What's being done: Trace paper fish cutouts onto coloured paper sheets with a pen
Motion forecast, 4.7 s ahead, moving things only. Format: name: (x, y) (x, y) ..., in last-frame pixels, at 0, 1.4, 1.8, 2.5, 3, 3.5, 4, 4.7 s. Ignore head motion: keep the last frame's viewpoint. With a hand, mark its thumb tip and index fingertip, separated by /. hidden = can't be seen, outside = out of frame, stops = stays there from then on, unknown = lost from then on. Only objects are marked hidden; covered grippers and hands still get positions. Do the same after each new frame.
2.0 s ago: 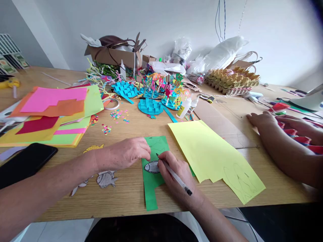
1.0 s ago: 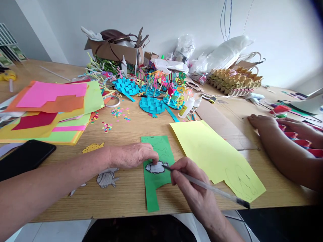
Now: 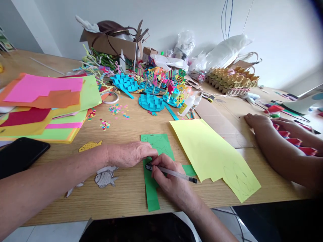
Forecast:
clear pen with black cap: (172, 173) (172, 172) (174, 172) (183, 179) (177, 176) (178, 179) (181, 177) (181, 176)
slim pale blue paper fish cutout: (151, 167) (150, 167) (151, 167) (157, 166) (156, 166) (158, 166) (146, 146) (115, 143)
left hand: (146, 157)/(151, 167) (150, 156)/(151, 166) (149, 156)/(151, 166) (145, 161)/(156, 167) (153, 176)/(155, 165) (153, 169)/(160, 163) (139, 146)/(150, 145) (107, 143)/(118, 138)
right hand: (155, 168)/(154, 171) (155, 168)/(154, 173) (156, 168)/(155, 172) (172, 168)/(167, 160) (169, 167)/(164, 159) (173, 168)/(167, 161) (173, 167)/(170, 159) (172, 166)/(169, 159)

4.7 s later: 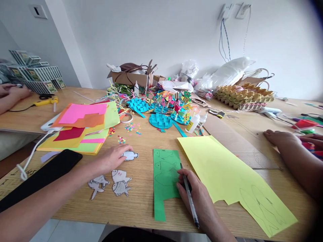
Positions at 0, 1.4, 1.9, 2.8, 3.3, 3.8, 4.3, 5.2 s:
clear pen with black cap: (189, 193) (204, 187) (198, 189) (187, 195) (186, 194) (186, 194) (187, 195) (191, 195)
left hand: (123, 156)/(131, 152) (161, 209)/(166, 203) (162, 183)/(164, 191) (164, 185)/(167, 188) (164, 184)/(166, 188) stops
right hand: (180, 182)/(177, 174) (187, 178)/(185, 180) (182, 178)/(179, 178) (176, 183)/(171, 183) (175, 183)/(170, 183) (175, 183)/(170, 184) (176, 182)/(171, 182) (180, 181)/(175, 180)

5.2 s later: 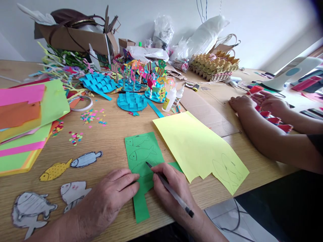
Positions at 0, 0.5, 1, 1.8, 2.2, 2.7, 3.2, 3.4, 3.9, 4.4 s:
clear pen with black cap: (169, 188) (177, 185) (166, 178) stops
right hand: (156, 174)/(151, 174) (160, 173)/(155, 170) (148, 170)/(145, 172) stops

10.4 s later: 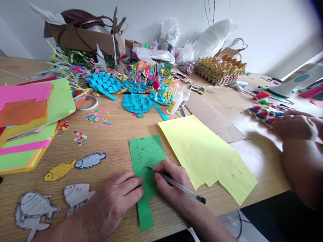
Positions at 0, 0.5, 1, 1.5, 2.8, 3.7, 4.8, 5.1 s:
clear pen with black cap: (176, 184) (176, 184) (176, 184) (177, 184) (177, 184) (177, 183) (179, 183) (189, 187)
right hand: (158, 174)/(154, 176) (158, 174)/(154, 176) (159, 173)/(155, 175) (159, 174)/(155, 176) (159, 173)/(156, 175) (160, 173)/(157, 175) (161, 172)/(158, 175) (167, 178)/(164, 179)

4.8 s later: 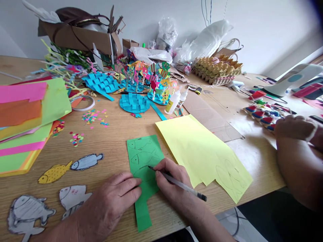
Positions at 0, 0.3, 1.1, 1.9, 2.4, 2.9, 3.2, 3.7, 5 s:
clear pen with black cap: (177, 183) (186, 187) (176, 201) (179, 202) (183, 202) (184, 202) (185, 203) (178, 201) (177, 202)
left hand: (129, 189)/(145, 192) (130, 191)/(144, 192) (135, 197)/(143, 192) (134, 195)/(143, 192) (130, 191)/(143, 192) stops
right hand: (159, 172)/(156, 175) (164, 178)/(161, 179) (156, 189)/(152, 192) (159, 189)/(155, 191) (162, 189)/(159, 191) (164, 188)/(160, 190) (164, 190)/(160, 193) (158, 190)/(154, 192) (157, 190)/(154, 192)

